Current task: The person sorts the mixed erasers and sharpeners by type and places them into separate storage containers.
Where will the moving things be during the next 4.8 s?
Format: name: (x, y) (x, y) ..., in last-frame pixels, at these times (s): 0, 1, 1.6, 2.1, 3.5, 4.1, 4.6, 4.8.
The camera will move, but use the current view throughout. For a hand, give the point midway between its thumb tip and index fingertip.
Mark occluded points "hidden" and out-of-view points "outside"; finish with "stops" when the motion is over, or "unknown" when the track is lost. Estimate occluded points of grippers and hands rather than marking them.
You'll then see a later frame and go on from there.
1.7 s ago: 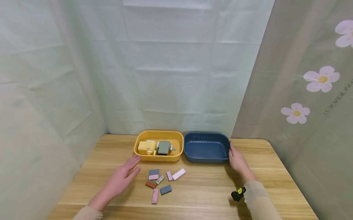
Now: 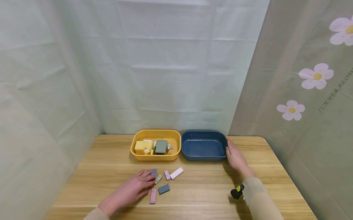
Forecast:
red-brown eraser: hidden (151, 186) (151, 186) (151, 185) (181, 167) (190, 157) (192, 148) (192, 147)
left hand: (147, 187) (147, 185) (146, 186) (147, 184) (175, 167) (185, 158) (187, 149) (186, 149)

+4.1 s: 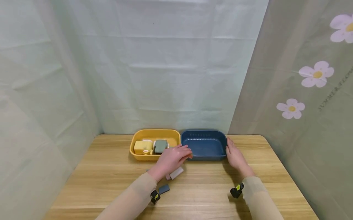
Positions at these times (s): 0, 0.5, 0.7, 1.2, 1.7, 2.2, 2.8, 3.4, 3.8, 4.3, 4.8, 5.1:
red-brown eraser: (190, 156) (192, 147) (191, 147) (192, 150) (192, 152) (192, 153) hidden hidden hidden (189, 153) stops
left hand: (184, 158) (186, 149) (186, 148) (186, 151) (185, 153) (186, 152) (188, 150) (190, 145) (187, 146) (186, 150) (179, 158) (172, 163)

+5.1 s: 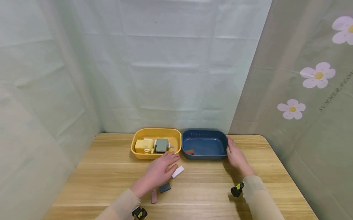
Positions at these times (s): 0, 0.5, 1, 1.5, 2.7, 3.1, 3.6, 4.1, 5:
pink eraser: (150, 176) (150, 176) (150, 176) (154, 176) (152, 179) (153, 177) (157, 173) (164, 168) (179, 157)
left hand: (173, 162) (154, 170) (145, 174) (147, 178) (146, 179) (147, 178) (151, 174) (157, 168) (174, 159)

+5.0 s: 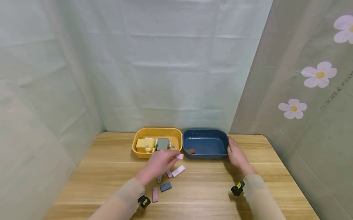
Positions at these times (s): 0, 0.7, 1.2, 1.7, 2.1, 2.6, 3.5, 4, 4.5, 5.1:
pink eraser: (180, 156) (187, 150) (189, 149) (192, 146) (192, 145) (194, 145) (194, 145) (193, 148) stops
left hand: (175, 158) (182, 153) (183, 151) (185, 147) (185, 146) (185, 146) (187, 149) (187, 149) (189, 148) (188, 145)

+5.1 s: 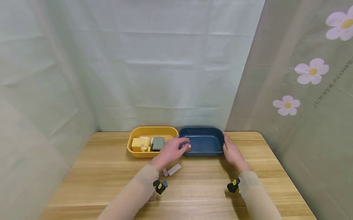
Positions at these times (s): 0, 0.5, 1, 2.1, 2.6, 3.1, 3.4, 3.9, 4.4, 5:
left hand: (184, 144) (165, 155) (149, 163) (142, 168) stops

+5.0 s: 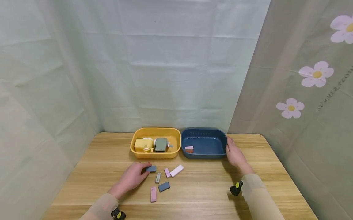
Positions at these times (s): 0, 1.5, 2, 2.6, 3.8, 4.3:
blue-gray eraser: (151, 169) (159, 168) (159, 166) (160, 166) (186, 145) (190, 141)
left hand: (144, 170) (153, 169) (153, 167) (153, 167) (180, 146) (182, 141)

